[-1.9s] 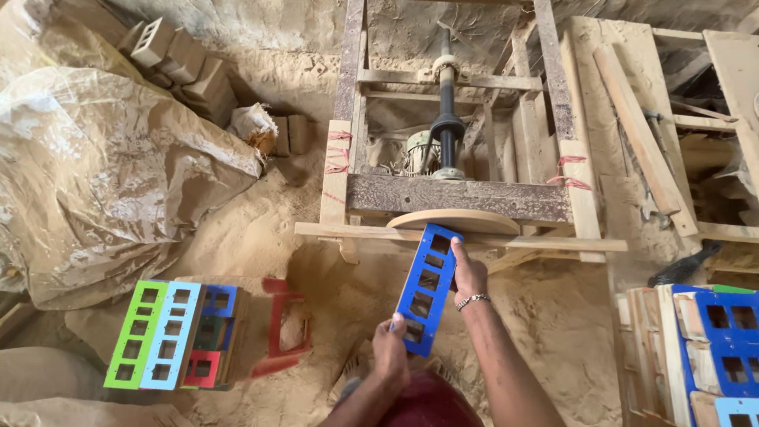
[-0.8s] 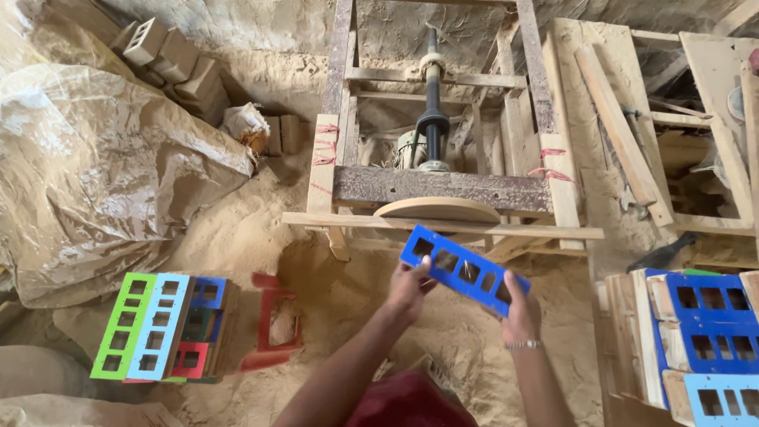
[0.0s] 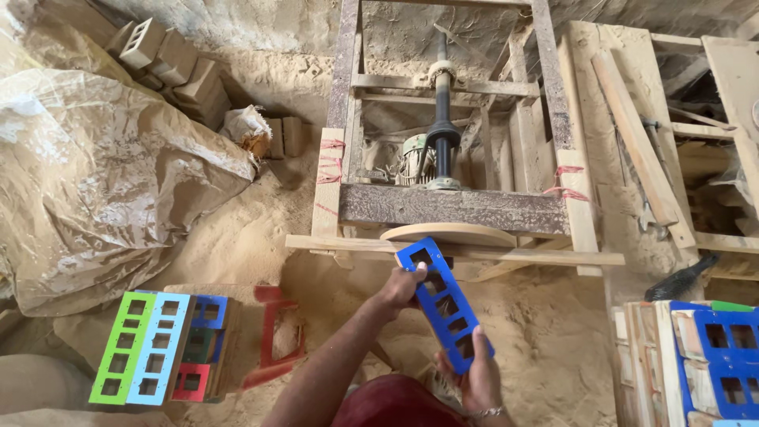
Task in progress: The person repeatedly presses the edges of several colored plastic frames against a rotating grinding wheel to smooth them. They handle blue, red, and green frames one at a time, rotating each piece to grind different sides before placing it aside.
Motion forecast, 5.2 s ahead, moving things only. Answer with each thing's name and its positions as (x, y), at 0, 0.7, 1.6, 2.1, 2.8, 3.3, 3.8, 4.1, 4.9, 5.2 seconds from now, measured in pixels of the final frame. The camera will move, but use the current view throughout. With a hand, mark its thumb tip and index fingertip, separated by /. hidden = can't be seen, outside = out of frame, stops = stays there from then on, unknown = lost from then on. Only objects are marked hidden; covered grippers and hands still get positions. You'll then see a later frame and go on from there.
dark blue-faced wooden switch box: (445, 305) (445, 308) (426, 302) (414, 302) (435, 325) (439, 295) (420, 238) (441, 243) (534, 261) (686, 338)
left hand: (426, 268)/(437, 276) (440, 282)/(444, 279) (393, 330)/(408, 333) (374, 320)/(389, 329) (394, 363)/(393, 349) (403, 319)/(409, 315) (386, 236)/(394, 240) (412, 240)/(418, 244) (501, 259)/(514, 266) (572, 332)/(599, 355)
right hand: (481, 331)/(459, 339) (483, 344)/(455, 354) (456, 256)/(445, 272) (450, 257)/(441, 274) (503, 322)/(484, 303) (514, 315)/(492, 298) (473, 241)/(463, 244) (498, 243)/(484, 248) (614, 281)/(589, 269) (731, 397)/outside

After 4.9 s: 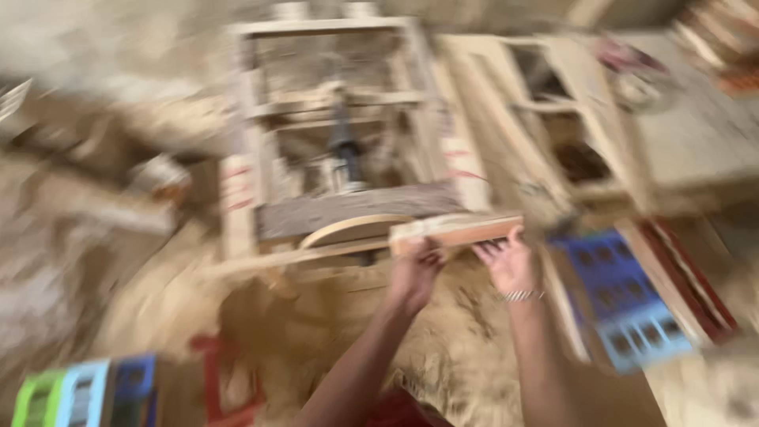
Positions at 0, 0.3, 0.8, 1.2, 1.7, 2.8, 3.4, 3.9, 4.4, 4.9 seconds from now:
dark blue-faced wooden switch box: (457, 232) (581, 254) (645, 255) hidden hidden (648, 244) stops
light blue-faced wooden switch box: (81, 397) (81, 397) (81, 397) (81, 397) outside (394, 319) (328, 252) (327, 210) (429, 215) (457, 309)
left hand: (417, 237)/(430, 240) (484, 280)/(513, 293) (376, 338)/(379, 357) outside outside/(133, 425) (375, 347)/(377, 356) (313, 268)/(318, 268) (320, 262)/(322, 263) (414, 239)/(413, 250) (417, 327)/(398, 314)
right hand: (518, 227)/(498, 223) (590, 285)/(622, 248) (614, 233)/(616, 215) (485, 229)/(485, 212) (420, 360)/(418, 343) (446, 329)/(443, 321) (393, 240)/(378, 265) (397, 227)/(387, 251) (483, 210)/(472, 238) (474, 290)/(484, 282)

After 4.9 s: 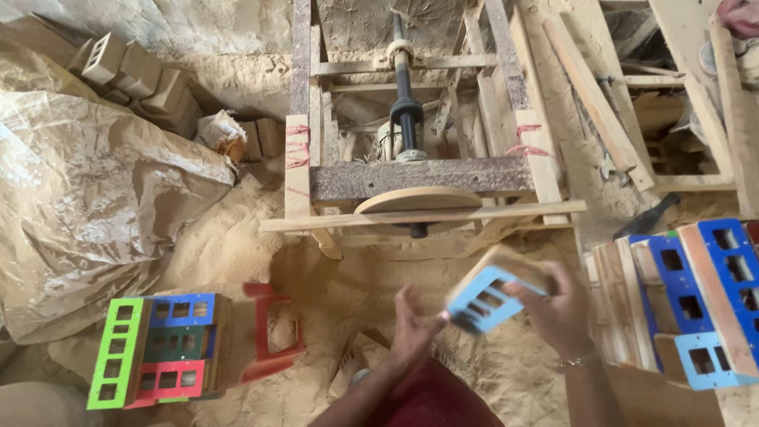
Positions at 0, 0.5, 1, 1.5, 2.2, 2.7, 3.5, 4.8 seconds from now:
light blue-faced wooden switch box: (495, 294) (398, 288) (397, 263) (470, 259) (395, 279) (357, 226) (455, 218) (390, 267)
left hand: (443, 307)/(426, 292) (386, 260)/(397, 268) (385, 241)/(392, 257) (458, 235)/(458, 247) (367, 278)/(362, 267) (334, 232)/(326, 222) (426, 229)/(418, 223) (378, 240)/(388, 252)
right hand: (510, 282)/(522, 277) (415, 255)/(399, 259) (408, 230)/(402, 254) (480, 228)/(468, 246) (452, 273)/(464, 263) (417, 220)/(409, 245) (514, 214)/(497, 237) (403, 234)/(395, 258)

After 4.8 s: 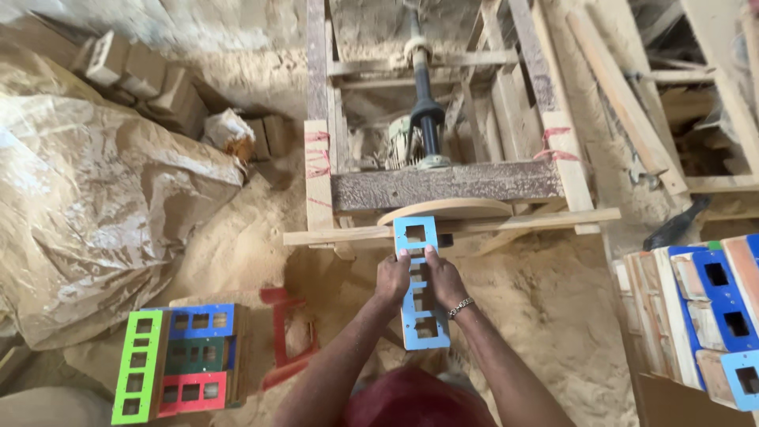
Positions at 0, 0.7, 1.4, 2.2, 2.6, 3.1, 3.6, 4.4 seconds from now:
light blue-faced wooden switch box: (420, 282) (508, 278) (483, 287) (455, 281) (475, 255) (456, 313) (442, 313) (420, 288)
left hand: (404, 253)/(413, 263) (493, 244)/(485, 253) (452, 282)/(451, 277) (433, 244)/(438, 258) (440, 242)/(440, 246) (447, 288)/(442, 268) (413, 355)/(411, 348) (383, 315)/(401, 316)
right hand: (430, 246)/(420, 269) (519, 241)/(500, 258) (546, 286)/(533, 279) (499, 309)/(464, 319) (525, 253)/(508, 263) (501, 324)/(482, 321) (484, 276)/(470, 275) (451, 237)/(446, 258)

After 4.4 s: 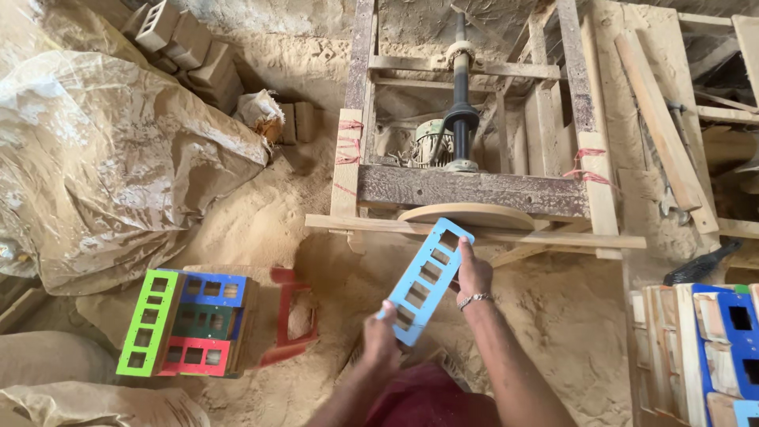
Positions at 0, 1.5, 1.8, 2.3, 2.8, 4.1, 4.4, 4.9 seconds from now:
light blue-faced wooden switch box: (426, 281) (470, 279) (466, 281) (461, 280) (447, 324) (404, 251) (440, 296) (475, 322)
left hand: (386, 302)/(403, 306) (447, 244)/(451, 251) (449, 243)/(454, 249) (446, 241)/(448, 250) (463, 303)/(451, 274) (369, 243)/(371, 260) (404, 326)/(404, 302) (438, 368)/(410, 302)
right hand: (464, 236)/(455, 257) (512, 285)/(503, 286) (506, 297)/(491, 299) (498, 301)/(478, 309) (490, 288)/(474, 281) (459, 243)/(446, 249) (501, 289)/(479, 276) (565, 337)/(542, 308)

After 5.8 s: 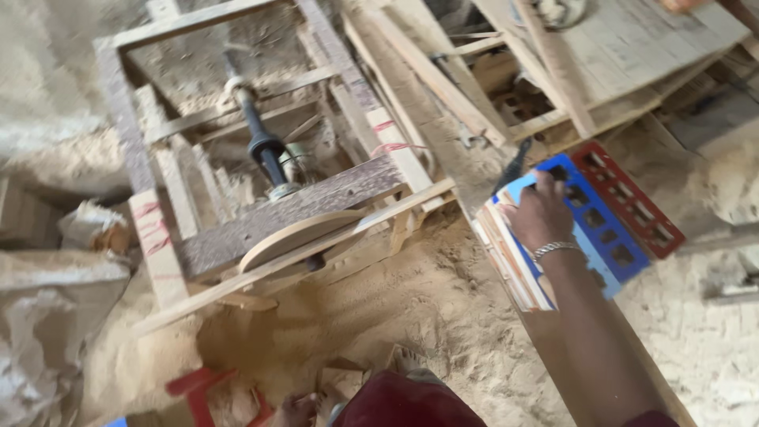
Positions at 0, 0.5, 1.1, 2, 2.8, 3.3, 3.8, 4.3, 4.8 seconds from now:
lime green-faced wooden switch box: outside outside outside (272, 392) (238, 304) (232, 279) (325, 247) (374, 280) (296, 385)
left hand: (320, 381)/(311, 383) outside outside (315, 385)/(319, 382) (242, 312)/(246, 311) (249, 301)/(250, 294) (329, 260)/(329, 265) (374, 299)/(385, 293) (312, 328)/(321, 320)

